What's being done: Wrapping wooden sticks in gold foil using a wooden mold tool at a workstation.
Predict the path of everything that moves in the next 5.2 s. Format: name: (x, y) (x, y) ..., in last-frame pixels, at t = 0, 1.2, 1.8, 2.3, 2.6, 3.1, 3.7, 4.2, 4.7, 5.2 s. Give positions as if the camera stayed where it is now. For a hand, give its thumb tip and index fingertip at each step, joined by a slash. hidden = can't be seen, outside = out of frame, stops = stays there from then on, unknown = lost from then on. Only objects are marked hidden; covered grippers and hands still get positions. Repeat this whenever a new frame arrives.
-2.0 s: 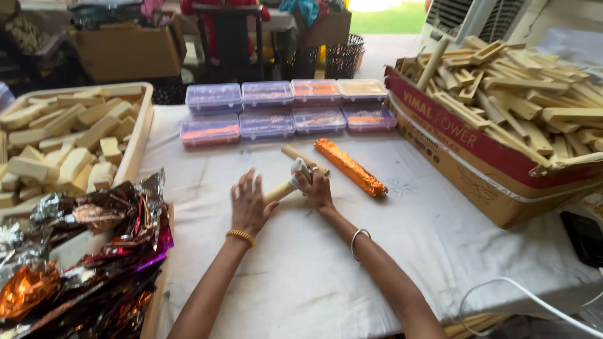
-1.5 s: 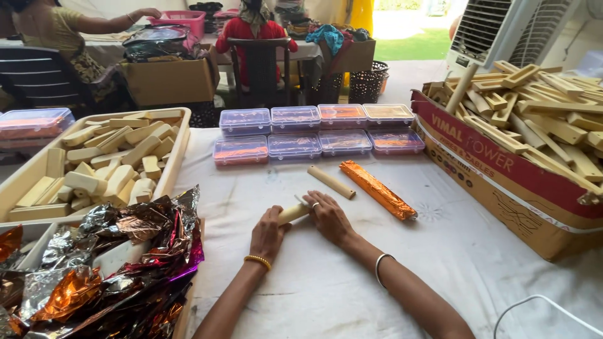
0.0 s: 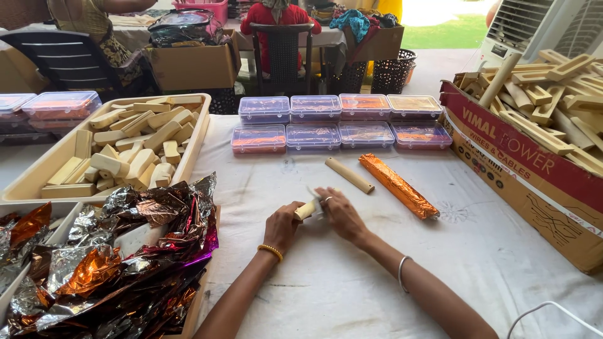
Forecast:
gray sandpaper piece: (318, 202) (307, 209) (319, 205) (327, 199) (331, 197) (317, 204) (302, 207) (329, 200) (321, 205) (302, 210)
left hand: (299, 217)/(303, 206) (306, 207)/(302, 214) (307, 209)/(302, 214) (308, 208)/(303, 220) (308, 210)/(303, 222) (308, 209)/(303, 222) (310, 212)/(303, 219) stops
right hand: (323, 204)/(317, 189) (320, 207)/(306, 198) (320, 206)/(320, 195) (329, 201)/(329, 195) (333, 198)/(330, 191) (319, 207)/(318, 198) (313, 212)/(307, 201) (333, 204)/(332, 192) (330, 209)/(320, 196) (316, 213)/(308, 201)

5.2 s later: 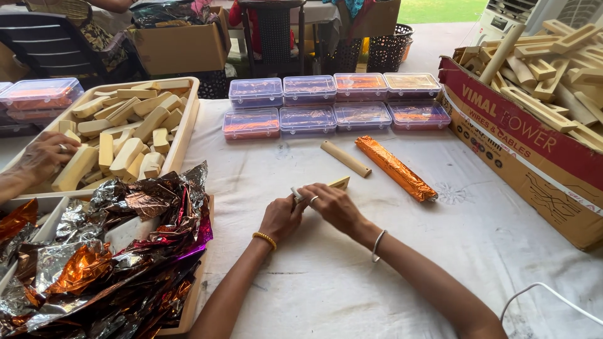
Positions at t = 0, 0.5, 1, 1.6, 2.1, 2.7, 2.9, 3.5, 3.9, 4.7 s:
grooved wooden stick: (318, 191) (312, 188) (319, 176) (322, 187) (320, 187) (315, 188) (305, 190) (303, 192) (305, 191) (308, 196)
gray sandpaper piece: (298, 195) (333, 179) (342, 167) (346, 174) (343, 174) (343, 168) (319, 180) (318, 187) (320, 183) (305, 197)
left hand: (306, 199)/(300, 208) (296, 189)/(297, 199) (302, 193)/(303, 191) (308, 203)/(304, 200) (307, 201)/(301, 199) (306, 199)/(304, 187) (298, 190)/(300, 190) (286, 183)/(295, 203) (286, 183)/(298, 197) (293, 187)/(306, 202)
right hand: (312, 198)/(303, 186) (340, 183)/(336, 170) (343, 172)/(341, 164) (348, 168)/(345, 171) (345, 169)/(341, 162) (337, 175)/(346, 162) (320, 190)/(327, 178) (321, 197)/(321, 187) (324, 194)/(325, 184) (312, 207)/(312, 195)

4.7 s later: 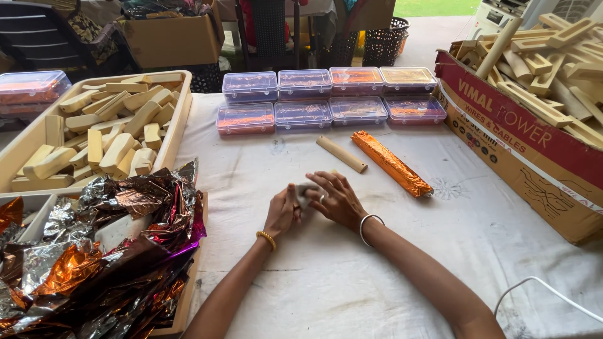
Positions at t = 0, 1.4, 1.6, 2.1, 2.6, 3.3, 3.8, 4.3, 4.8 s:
gray sandpaper piece: (302, 194) (312, 189) (311, 190) (313, 187) (309, 187) (309, 187) (309, 187) (313, 183) (341, 167)
left hand: (291, 184)/(304, 199) (294, 184)/(307, 186) (295, 185)/(308, 188) (290, 182)/(306, 187) (288, 182)/(302, 189) (292, 184)/(303, 187) (291, 184)/(305, 193) (287, 181)/(302, 187) (289, 183)/(300, 187)
right hand: (310, 204)/(310, 193) (315, 197)/(312, 189) (312, 199)/(308, 191) (317, 196)/(312, 186) (320, 189)/(320, 181) (314, 200)/(306, 190) (314, 200)/(309, 187) (311, 196)/(318, 168) (338, 170)/(344, 166)

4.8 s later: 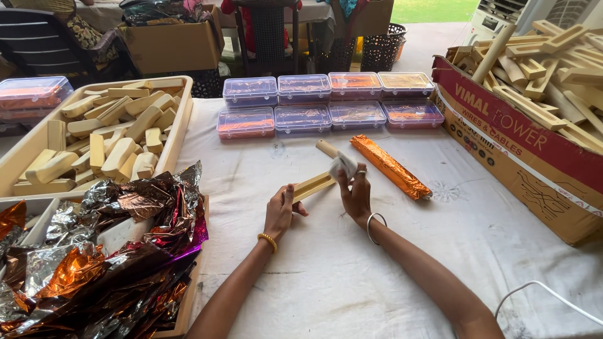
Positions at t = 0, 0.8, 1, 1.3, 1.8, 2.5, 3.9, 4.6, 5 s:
gray sandpaper piece: (342, 169) (328, 176) (343, 168) (330, 179) (306, 181) (290, 199) (352, 165) (318, 191) (313, 192)
left hand: (290, 184)/(301, 188) (293, 185)/(303, 186) (291, 185)/(302, 186) (293, 185)/(303, 187) (282, 183)/(297, 190) (278, 185)/(294, 199) (296, 196)/(292, 189) (293, 199)/(290, 196) (295, 197)/(291, 196)
right hand: (338, 172)/(345, 167) (325, 183)/(326, 170) (344, 166)/(348, 163) (331, 180)/(342, 164) (313, 196)/(307, 177) (298, 208)/(285, 188) (357, 162)/(361, 161) (316, 194)/(307, 182) (308, 200)/(304, 182)

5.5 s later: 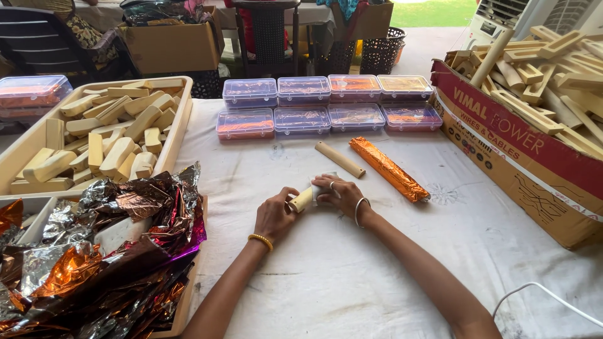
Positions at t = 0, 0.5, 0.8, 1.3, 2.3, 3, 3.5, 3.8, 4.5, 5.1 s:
gray sandpaper piece: (321, 187) (309, 189) (297, 195) (332, 179) (321, 186) (332, 178) (340, 170) (338, 170) (328, 173) (301, 195)
left hand: (297, 207)/(295, 194) (297, 191)/(294, 182) (295, 191)/(293, 182) (307, 208)/(301, 183) (303, 202)/(298, 189) (295, 195)/(293, 184) (303, 201)/(306, 189) (299, 197)/(292, 179) (298, 200)/(295, 190) (295, 199)/(295, 180)
right hand: (319, 198)/(313, 180) (313, 199)/(308, 179) (301, 209)/(292, 191) (336, 183)/(328, 169) (326, 192)/(318, 174) (335, 180)/(334, 164) (342, 169)/(344, 168) (340, 170)/(337, 167) (329, 176)/(327, 171) (306, 210)/(298, 188)

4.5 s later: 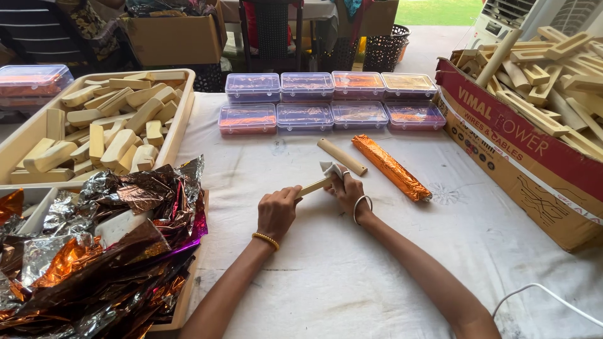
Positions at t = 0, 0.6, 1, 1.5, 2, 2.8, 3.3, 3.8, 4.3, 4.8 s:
grooved wooden stick: (314, 186) (303, 194) (302, 189) (307, 191) (306, 188) (334, 174) (345, 176) (303, 167) (330, 174) (307, 180)
gray sandpaper piece: (331, 171) (303, 193) (320, 182) (330, 179) (321, 190) (327, 185) (349, 170) (300, 180) (350, 136) (312, 156)
left hand: (301, 197)/(297, 187) (297, 197)/(297, 177) (288, 192)/(293, 173) (305, 203)/(289, 177) (304, 198)/(296, 179) (327, 204)/(323, 201) (342, 208)/(330, 201) (317, 197)/(311, 198) (319, 196)/(312, 189) (310, 196)/(305, 192)
right hand: (332, 174)/(330, 168) (309, 208)/(301, 185) (323, 187)/(321, 174) (334, 179)/(327, 178) (330, 191)/(320, 174) (325, 176)/(326, 161) (341, 156)/(349, 146) (287, 166)/(292, 152) (339, 131)/(346, 116) (323, 145)/(329, 120)

